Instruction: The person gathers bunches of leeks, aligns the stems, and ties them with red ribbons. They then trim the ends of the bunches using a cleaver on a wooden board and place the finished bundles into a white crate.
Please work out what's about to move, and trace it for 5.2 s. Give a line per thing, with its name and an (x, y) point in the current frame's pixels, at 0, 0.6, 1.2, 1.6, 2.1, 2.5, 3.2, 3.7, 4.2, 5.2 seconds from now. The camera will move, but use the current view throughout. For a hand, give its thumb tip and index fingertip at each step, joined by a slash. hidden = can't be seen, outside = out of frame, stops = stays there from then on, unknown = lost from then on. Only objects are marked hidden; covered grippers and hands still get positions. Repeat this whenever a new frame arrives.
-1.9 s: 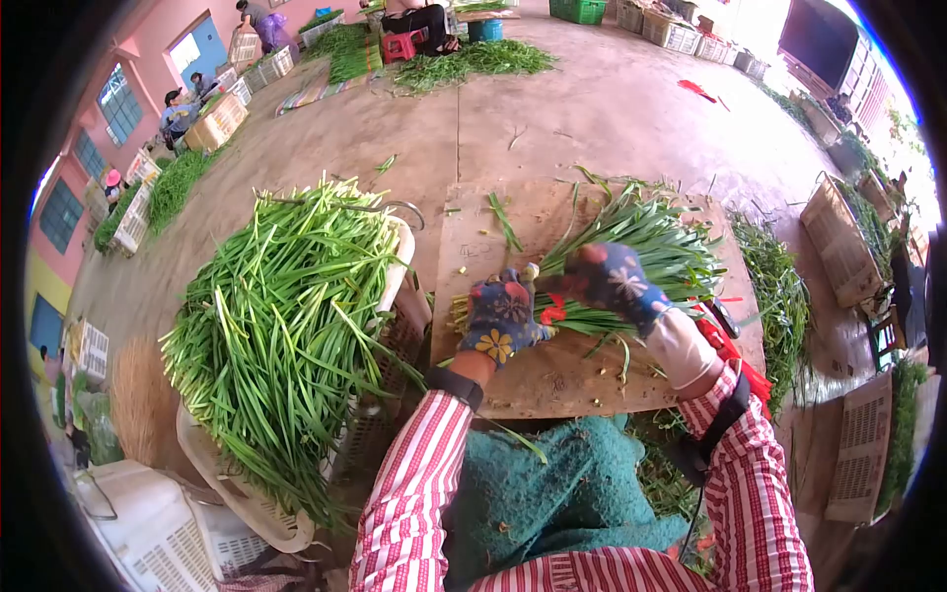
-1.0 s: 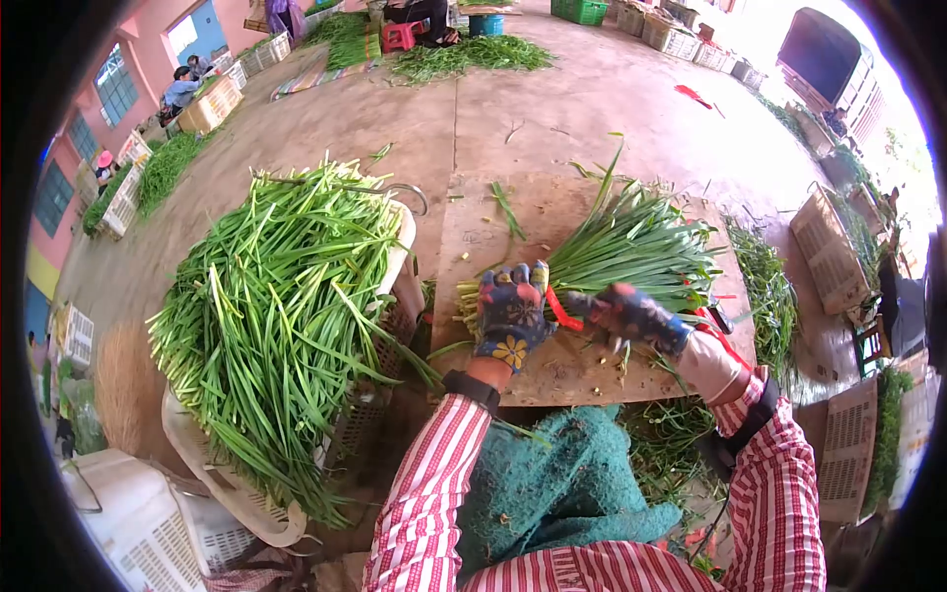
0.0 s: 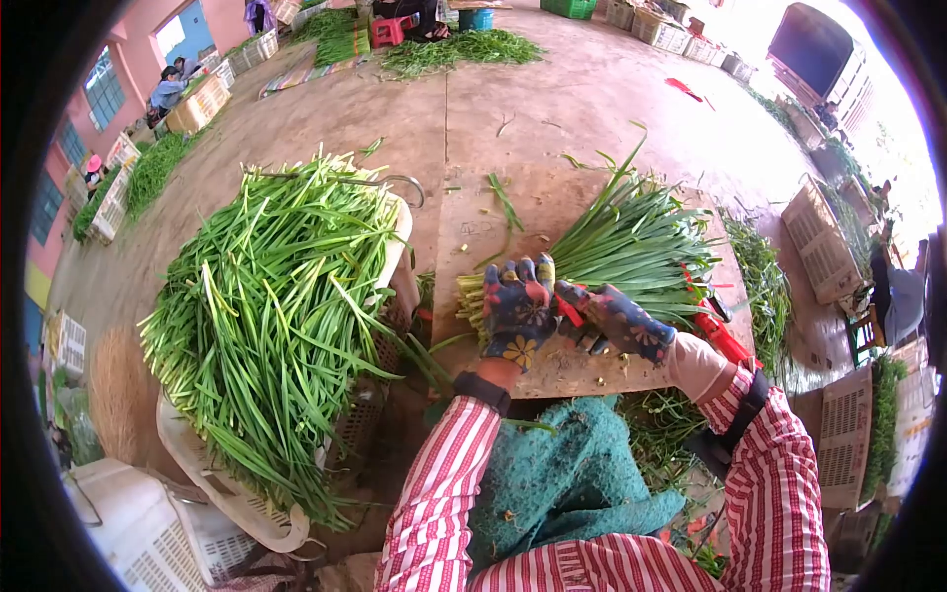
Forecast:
large bundle of leeks: (601, 259) (599, 257) (597, 261) (593, 264) (595, 264) (612, 279) (776, 223) (852, 284) (757, 442) (766, 411)
red ribbon: (568, 309) (564, 307) (566, 308) (566, 314) (562, 301) (575, 311) (755, 422) (870, 191) (722, 538) (839, 264)
left hand: (554, 305)/(540, 259) (553, 311)/(543, 258) (553, 314)/(544, 257) (545, 291)/(544, 260) (551, 293)/(544, 259) (567, 356)/(548, 284) (569, 334)/(559, 286) (622, 521)/(625, 472) (603, 387)/(685, 337) (532, 383)/(603, 311)
right hand: (570, 291)/(561, 316) (574, 298)/(575, 299) (611, 291)/(581, 300) (579, 287)/(543, 299) (560, 307)/(554, 328) (594, 329)/(592, 349) (771, 434)/(760, 442) (876, 230)/(862, 227) (781, 511)/(763, 512) (863, 302)/(824, 289)

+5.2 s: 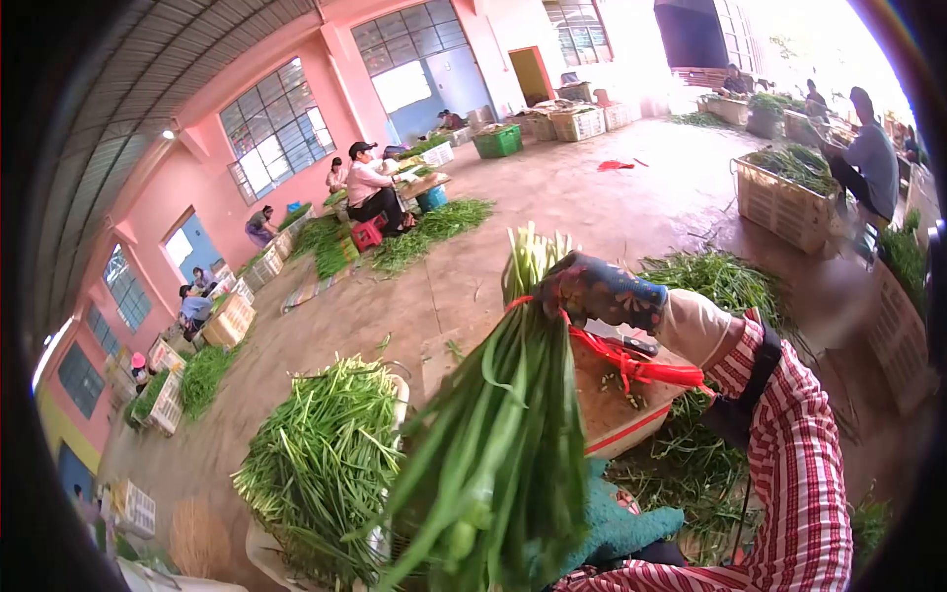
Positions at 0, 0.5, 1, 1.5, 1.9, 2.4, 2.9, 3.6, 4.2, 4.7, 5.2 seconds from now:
large bundle of leeks: (511, 400) (501, 426) (470, 451) (402, 403) (434, 414) (432, 433) (440, 430) (443, 443) (446, 446) stops
red ribbon: (519, 302) (460, 397) (441, 400) (433, 410) (461, 431) hidden hidden hidden hidden hidden hidden
steel cleaver: (614, 337) (614, 337) (614, 337) (614, 337) (614, 337) (578, 291) (576, 295) (542, 279) (524, 370) (521, 378) (503, 371)
left hand: (403, 421)/(453, 391) (450, 416)/(463, 371) (414, 409)/(427, 387) (415, 405)/(370, 341) (465, 426)/(424, 372) (493, 433)/(465, 379) (519, 422)/(490, 372) (518, 423)/(503, 396) (518, 421)/(507, 400) (518, 418)/(508, 399) (513, 420)/(508, 409)
right hand: (555, 303)/(546, 314) (483, 384)/(469, 389) (472, 398)/(465, 369) (447, 416)/(463, 437) (588, 374)/(587, 365) (628, 338)/(624, 325) (617, 337)/(617, 309) (603, 320)/(595, 322) (579, 401)/(582, 413) (572, 401)/(579, 418) (536, 392)/(540, 409)

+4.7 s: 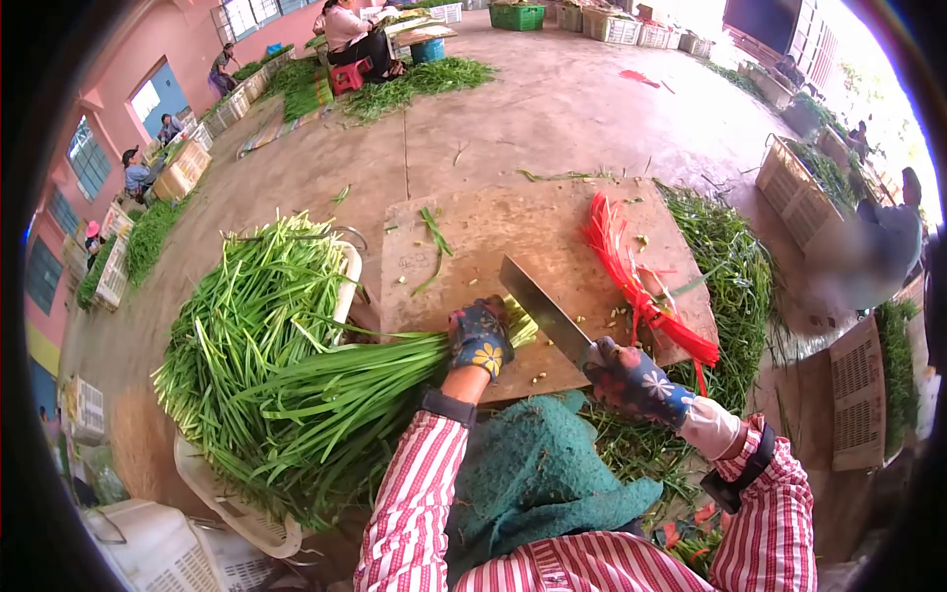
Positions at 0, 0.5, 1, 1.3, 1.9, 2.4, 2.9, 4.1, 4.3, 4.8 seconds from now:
large bundle of leeks: (407, 363) (410, 361) (403, 360) (402, 357) (392, 359) (382, 467) (390, 497) outside outside outside
red ribbon: hidden hidden hidden hidden hidden (463, 529) (303, 567) outside outside outside
steel cleaver: (545, 311) (511, 285) (515, 289) (508, 277) (579, 271) (567, 273) stops
left hand: (503, 341)/(494, 312) (495, 340)/(491, 325) (494, 332)/(492, 321) (493, 328)/(491, 315) (499, 342)/(473, 298) (388, 514)/(277, 384) (389, 585)/(310, 530) outside outside outside
right hand: (595, 351)/(594, 373) (548, 325)/(544, 346) (540, 355)/(542, 361) (541, 331)/(542, 345) (604, 310)/(603, 300) (479, 548)/(458, 431) (420, 519)/(392, 459) (406, 555)/(378, 549) (407, 556)/(382, 551) (411, 580)/(387, 572)

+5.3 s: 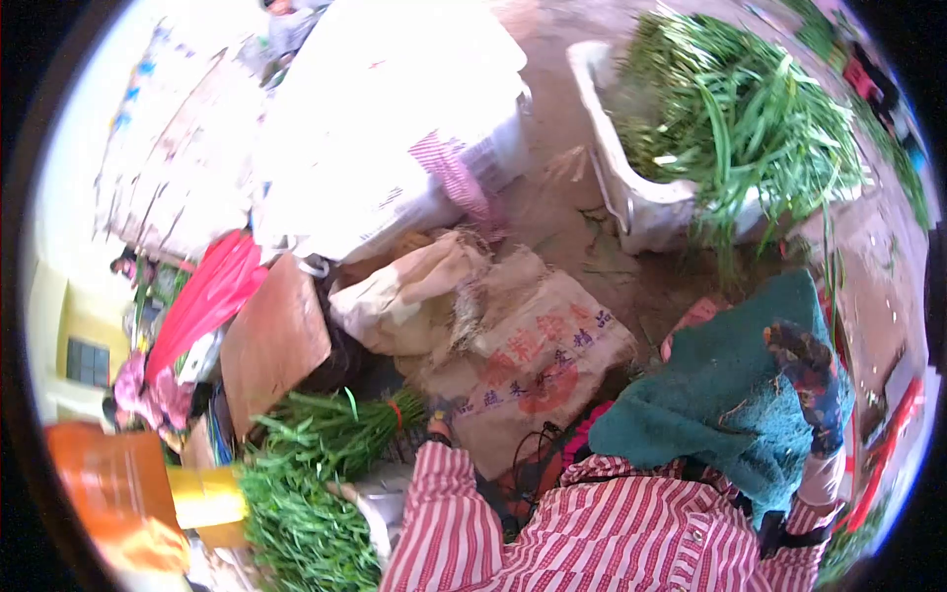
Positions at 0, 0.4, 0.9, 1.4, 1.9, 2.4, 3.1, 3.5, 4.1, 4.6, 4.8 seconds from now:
printed woven sack: (530, 355) (534, 344) (449, 172) (510, 159) (578, 230) (696, 257) (681, 179) (666, 130) stops
red ribbon: hidden hidden hidden hidden hidden hidden (866, 514) (908, 340) (910, 286) (893, 295) (887, 306)
left hand: (461, 419)/(446, 405) (491, 428)/(489, 418) (293, 119)/(295, 100) (487, 248)/(490, 240) (633, 294)/(628, 301) (775, 289)/(763, 293) (897, 459)/(891, 456) (914, 420)/(909, 415) (901, 254)/(898, 265) (869, 237)/(853, 234) (864, 237)/(848, 237)
right hand: (791, 355)/(784, 325) (782, 346)/(776, 323) (765, 366)/(770, 336) (764, 366)/(766, 336) (789, 364)/(800, 321) (893, 461)/(900, 451) (831, 559)/(833, 550) unknown

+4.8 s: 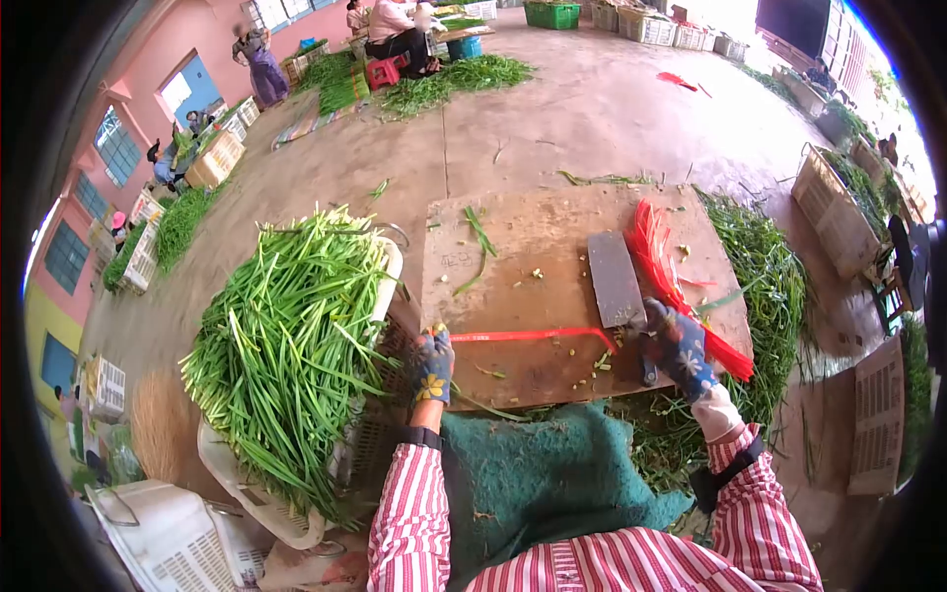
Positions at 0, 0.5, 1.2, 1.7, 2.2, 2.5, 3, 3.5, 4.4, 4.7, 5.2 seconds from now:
steel cleaver: (616, 284) (641, 262) stops
handful of loose leeks: hidden hidden (255, 383) (271, 363) (259, 388) (277, 404) (311, 409) (337, 420) (353, 381) (366, 374) (367, 370)
left hand: (445, 326)/(438, 345) (466, 337)/(445, 353) (247, 338)/(228, 335) (270, 323)/(229, 314) (241, 364)/(230, 332) (276, 378)/(252, 338) (318, 393)/(270, 346) (311, 395)/(277, 336) (270, 308)/(262, 304) (302, 335)/(289, 321) (338, 366)/(328, 343)
right hand: (637, 335)/(650, 303) (671, 308)/(679, 290) (622, 370)/(622, 347) (564, 415)/(551, 397) (455, 384)/(446, 363) (320, 394)/(311, 367) (322, 369)/(314, 349) (349, 367)/(334, 369) (376, 351)/(366, 347) (390, 342)/(382, 326) (373, 365)/(373, 331)

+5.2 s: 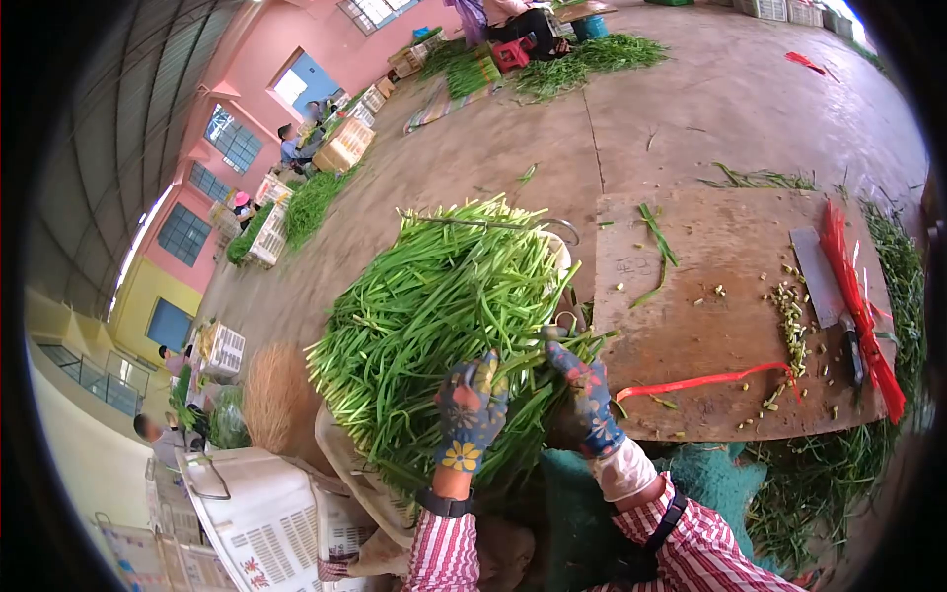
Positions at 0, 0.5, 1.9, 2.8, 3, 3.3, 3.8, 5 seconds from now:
handful of loose leeks: (533, 392) (533, 395) (548, 377) (554, 380) (547, 383) (546, 385) (556, 376) (587, 400)
left hand: (498, 384)/(489, 357) (515, 396)/(513, 359) (528, 368)/(509, 337) (562, 327)/(552, 267) (546, 310)/(538, 272) (530, 298)/(526, 273) (556, 293)/(542, 256) (600, 415)/(566, 331)
right hand: (540, 387)/(545, 349) (542, 368)/(539, 347) (577, 356)/(558, 339) (563, 367)/(559, 351) (565, 366)/(558, 352) (582, 368)/(560, 355) (575, 358)/(567, 348) (598, 380)/(588, 354)

